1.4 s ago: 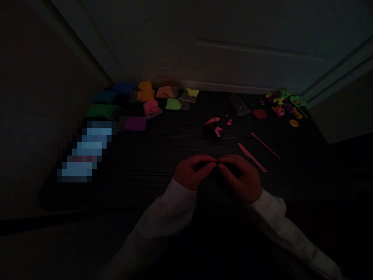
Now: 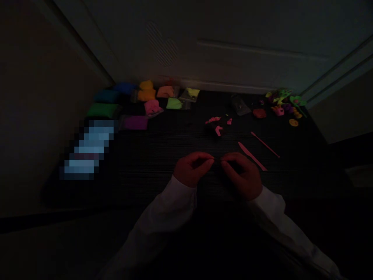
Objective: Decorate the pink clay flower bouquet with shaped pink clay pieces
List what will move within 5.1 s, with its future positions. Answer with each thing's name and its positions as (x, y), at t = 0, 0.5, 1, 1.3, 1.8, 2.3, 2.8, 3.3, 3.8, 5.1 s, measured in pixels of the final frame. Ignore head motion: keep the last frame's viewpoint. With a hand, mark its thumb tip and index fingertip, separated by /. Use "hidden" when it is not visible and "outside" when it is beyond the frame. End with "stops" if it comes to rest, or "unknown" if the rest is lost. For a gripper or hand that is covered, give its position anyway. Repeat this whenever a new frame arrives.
right hand: (224, 164)/(221, 162) (223, 165)/(220, 162) (224, 165)/(220, 161) (224, 165)/(220, 161) (221, 168)/(218, 163) (222, 168)/(220, 165) (223, 166)/(220, 162) (224, 165)/(222, 161) (227, 163)/(224, 160) (220, 172)/(215, 163)

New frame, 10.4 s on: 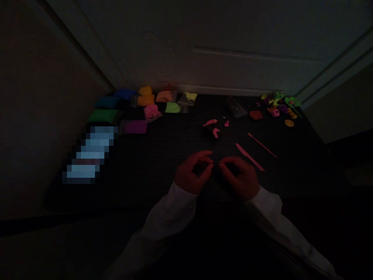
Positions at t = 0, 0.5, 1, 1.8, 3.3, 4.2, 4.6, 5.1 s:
small black clay piece: (216, 163) (217, 163) (216, 162) (211, 168) (218, 168) (218, 168) (219, 163) (216, 162)
left hand: (211, 168)/(211, 153) (211, 167)/(209, 152) (211, 165)/(208, 152) (203, 172)/(205, 164) (213, 172)/(215, 168) (213, 173)/(216, 169) (211, 173)/(216, 168) (209, 167)/(211, 158)
right hand: (222, 167)/(220, 166) (222, 167)/(220, 165) (222, 167)/(221, 160) (222, 174)/(217, 170) (223, 174)/(222, 167) (221, 172)/(221, 168) (229, 165)/(223, 162) (226, 167)/(222, 166)

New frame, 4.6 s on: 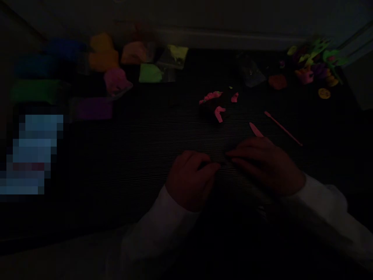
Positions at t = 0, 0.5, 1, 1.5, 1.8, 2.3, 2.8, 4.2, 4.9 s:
small black clay piece: (223, 159) (221, 159) (221, 167) (219, 165) (218, 165) (219, 164) (221, 161) (214, 157) (215, 162)
left hand: (213, 172)/(220, 165) (210, 165)/(212, 152) (221, 163)/(213, 143) (217, 164)/(208, 144) (215, 164)/(207, 145) (217, 164)/(206, 145) (219, 166)/(210, 146) (218, 162)/(205, 142) (212, 160)/(212, 152)
right hand: (238, 162)/(229, 156) (234, 166)/(228, 163) (230, 173)/(225, 170) (227, 172)/(223, 166) (225, 172)/(219, 166) (227, 168)/(221, 165) (227, 167)/(226, 165) (220, 172)/(219, 158) (225, 170)/(223, 160)

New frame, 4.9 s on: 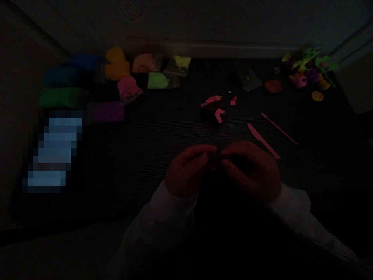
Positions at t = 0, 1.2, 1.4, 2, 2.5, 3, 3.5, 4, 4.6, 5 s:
left hand: (212, 155)/(212, 148) (218, 160)/(214, 151) (218, 160)/(213, 151) (217, 162)/(213, 151) (217, 163)/(213, 153) stops

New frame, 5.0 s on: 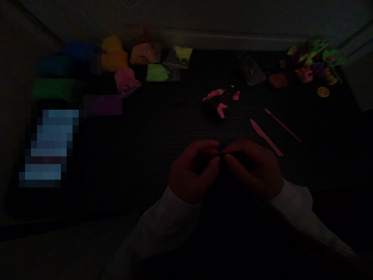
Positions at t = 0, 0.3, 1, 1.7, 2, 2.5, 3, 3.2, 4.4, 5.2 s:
small black clay piece: (221, 153) (222, 153) (222, 151) (218, 150) (221, 145) (214, 148) (222, 140) (222, 139) (216, 152) hidden
tiny black clay lump: (179, 101) (179, 101) (179, 101) (179, 101) (179, 101) (179, 101) hidden hidden (217, 167) hidden
left hand: (218, 162)/(218, 143) (220, 161)/(219, 144) (219, 160)/(214, 141) (200, 150)/(197, 139) (198, 150)/(197, 141) (208, 152)/(209, 141) (180, 102)/(183, 101) (178, 110)/(181, 108) (217, 155)/(218, 151) (211, 160)/(207, 157)
right hand: (227, 160)/(223, 157) (227, 158)/(223, 156) (230, 155)/(224, 149) (223, 153)/(220, 151) (229, 148)/(222, 143) (220, 153)/(216, 151) (229, 144)/(220, 138) (228, 144)/(223, 137) (219, 155)/(215, 152) (218, 165)/(208, 147)

